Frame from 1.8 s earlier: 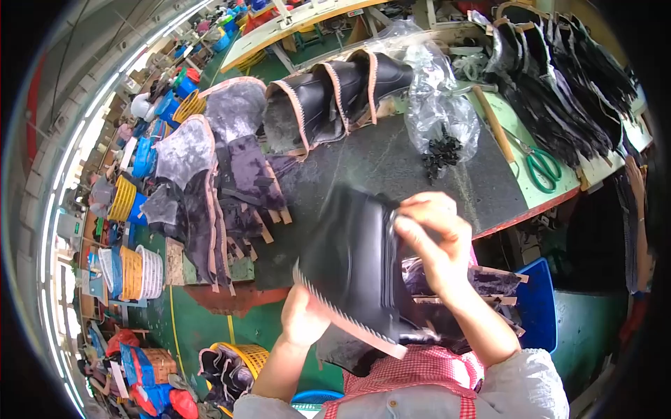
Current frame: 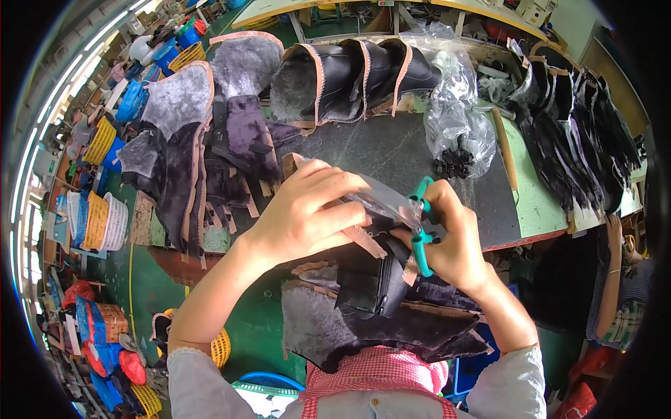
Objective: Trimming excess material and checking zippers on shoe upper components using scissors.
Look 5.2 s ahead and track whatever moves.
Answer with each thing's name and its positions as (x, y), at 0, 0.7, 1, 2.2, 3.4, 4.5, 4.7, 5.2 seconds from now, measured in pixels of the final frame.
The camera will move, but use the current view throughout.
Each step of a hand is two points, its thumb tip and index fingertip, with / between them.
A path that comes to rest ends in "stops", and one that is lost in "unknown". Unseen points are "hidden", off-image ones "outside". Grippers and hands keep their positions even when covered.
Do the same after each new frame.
green-handled scissors: (416, 222) (455, 224) (422, 286) (535, 203) stops
black fur-lined boot upper: (367, 257) (348, 309) (313, 319) (251, 158) hidden hidden hidden hidden
black fur-lined boot upper: (367, 329) (367, 329) (367, 329) (367, 329) (356, 333) (335, 334) (342, 335) (378, 330)
left hand: (357, 231)/(357, 218) (394, 282)/(388, 261) (371, 302)/(338, 294) (291, 161)/(272, 127) (294, 312)/(294, 292) (333, 306)/(331, 291) (335, 308)/(337, 305) (349, 315)/(351, 284)
right hand: (397, 237)/(418, 209) (394, 247)/(428, 215) (409, 322)/(411, 282) (538, 205)/(538, 192) (390, 290)/(407, 262) (344, 332)/(344, 323) (348, 327)/(341, 322) (414, 255)/(409, 251)

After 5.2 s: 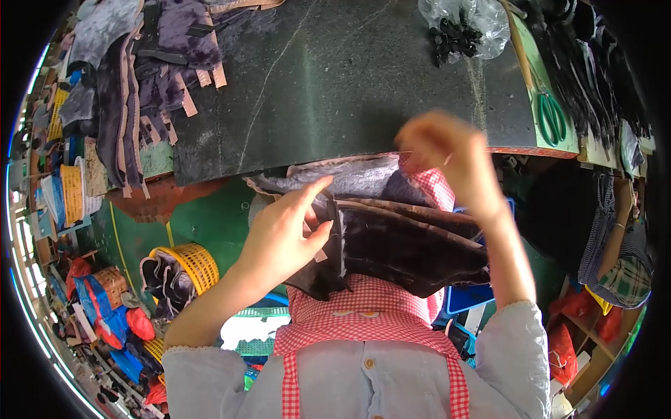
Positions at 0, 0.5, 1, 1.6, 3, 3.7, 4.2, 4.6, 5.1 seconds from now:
black fur-lined boot upper: (367, 246) (374, 242) (358, 244) (347, 247) (389, 242) (380, 251) (362, 236) stops
small black zipper slider: hidden hidden (365, 193) (370, 197) hidden hidden (354, 238) (353, 244) (354, 243)
left hand: (329, 226)/(329, 184) (347, 213)/(343, 203) (351, 210)/(350, 198) (354, 204)/(352, 198) (346, 206)/(347, 201) (337, 230)/(339, 226) (345, 236)/(350, 230) stops
right hand: (412, 146)/(404, 140) (441, 60)/(443, 55) (376, 185)/(374, 173) (381, 199)/(381, 181) (469, 279)/(467, 290) (376, 229)/(370, 202) (402, 240)/(379, 203) (397, 240)/(376, 210) (384, 251)/(377, 241)

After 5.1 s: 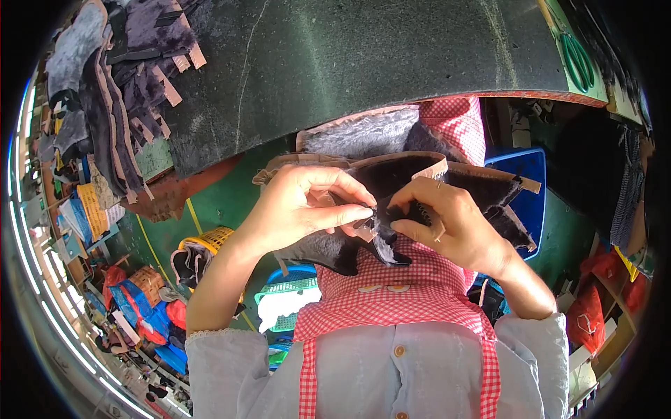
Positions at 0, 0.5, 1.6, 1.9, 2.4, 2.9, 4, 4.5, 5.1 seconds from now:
black fur-lined boot upper: (380, 207) (382, 207) (383, 206) (383, 207) (381, 206) (385, 212) (329, 91) (325, 85) (297, 175)
small black zipper slider: (373, 215) (378, 218) (378, 220) (379, 220) (378, 218) hidden hidden hidden (379, 147)
right hand: (409, 220)/(399, 208) (394, 230)/(399, 219) (396, 236)/(406, 225) (390, 234)/(396, 222) (388, 232)/(389, 210) (396, 259)/(384, 247) (374, 154)/(385, 116) (372, 152)/(381, 122) (376, 147)/(390, 45)

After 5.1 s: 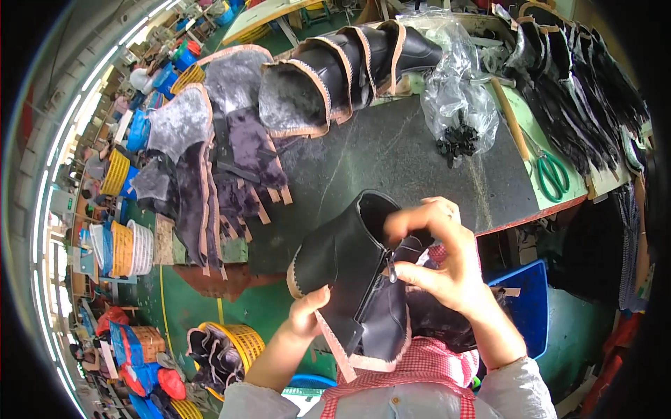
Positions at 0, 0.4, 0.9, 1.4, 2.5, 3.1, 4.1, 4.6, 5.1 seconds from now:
green-handled scissors: (546, 166) (546, 166) (546, 166) (546, 166) (560, 166) (422, 169) (414, 192) (462, 197) (436, 266)
black fur-lined boot upper: (351, 283) (362, 285) (374, 289) (379, 265) (344, 209) (371, 234) (370, 239) (367, 297) (329, 318)
small black zipper slider: (391, 272) (402, 258) (401, 248) (415, 234) (360, 252) (377, 265) (372, 280) (354, 314) (332, 350)
left hand: (324, 291)/(354, 253) (325, 278)/(356, 248) (353, 303)/(351, 271) (354, 321)/(338, 256) (318, 208)/(348, 163) (365, 206)/(373, 149) (363, 182)/(356, 172) (414, 257)/(380, 252) (378, 296)/(384, 289)
right hand: (390, 272)/(400, 227) (401, 269)/(406, 261) (409, 241)/(402, 250) (412, 250)/(424, 228) (569, 181)/(573, 173) (397, 184)/(415, 168) (389, 213)/(413, 184) (403, 224)/(431, 195) (421, 310)/(427, 270)

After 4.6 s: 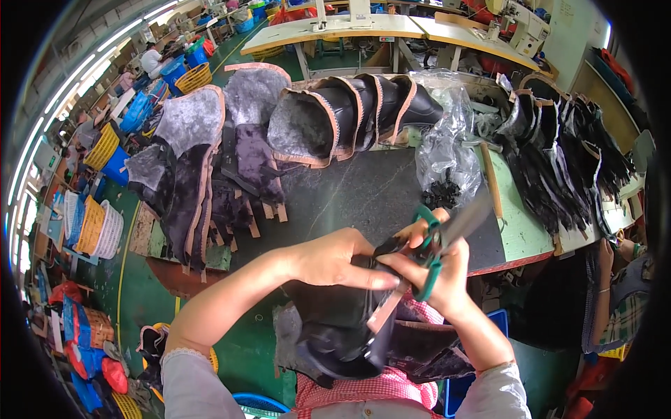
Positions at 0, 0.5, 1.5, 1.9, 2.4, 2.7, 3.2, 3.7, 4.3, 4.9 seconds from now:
green-handled scissors: (438, 241) (408, 298) (514, 236) stops
black fur-lined boot upper: (344, 319) (309, 334) (271, 165) (297, 141) (305, 173) (305, 173) (305, 173) (305, 173) (305, 173) hidden
black fur-lined boot upper: (409, 346) (409, 346) (409, 346) (353, 331) (338, 336) (341, 329) (362, 331) (374, 325) (369, 323) (349, 322)
small black zipper slider: (333, 332) (312, 362) hidden hidden hidden hidden hidden hidden hidden hidden
left hand: (391, 287)/(359, 282) (361, 315)/(362, 313) (307, 168)/(274, 165) (339, 142)/(333, 133) (270, 365)/(294, 346) (316, 336)/(318, 322) (339, 334)/(336, 330) (351, 338)/(356, 329) (359, 333)/(359, 328) (357, 329)/(357, 326)
right hand: (385, 258)/(413, 237) (393, 333)/(399, 302) (505, 242)/(504, 234) (394, 334)/(385, 321) (368, 342)/(368, 326) (327, 361)/(339, 339) (357, 340)/(348, 347) (432, 228)/(428, 219) (423, 211)/(427, 204) (369, 328)/(373, 323)

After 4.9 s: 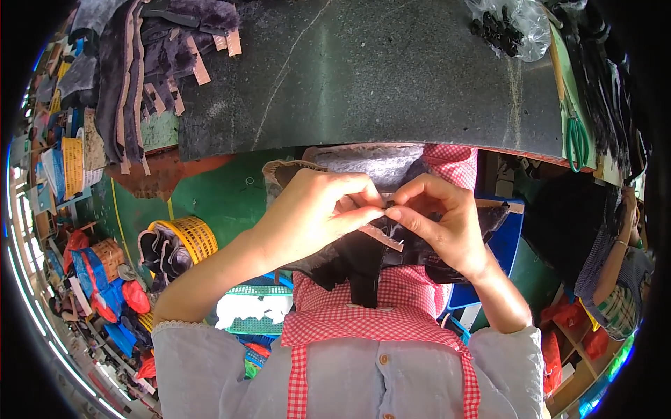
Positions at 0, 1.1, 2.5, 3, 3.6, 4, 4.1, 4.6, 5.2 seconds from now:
black fur-lined boot upper: (377, 243) (402, 230) (379, 232) (382, 233) (381, 236) (378, 248) (378, 240) (432, 200) (341, 96)
small black zipper slider: (389, 205) (368, 209) (377, 218) (375, 221) (378, 224) (379, 217) (380, 213) (384, 185) (389, 137)
left hand: (373, 213)/(372, 208) (356, 212)/(355, 209) (364, 220)/(373, 210) (366, 226)/(370, 218) (371, 227)/(367, 220) (368, 218)/(368, 218) (358, 214)/(359, 214) (363, 253)/(351, 237) (367, 169)/(369, 143)
right hand: (391, 214)/(396, 205) (482, 224)/(491, 233) (398, 232)/(399, 215) (392, 244)/(394, 231) (389, 239)/(389, 224) (377, 244)/(375, 232) (374, 260)/(370, 250) (422, 244)/(434, 229) (383, 156)/(402, 124)

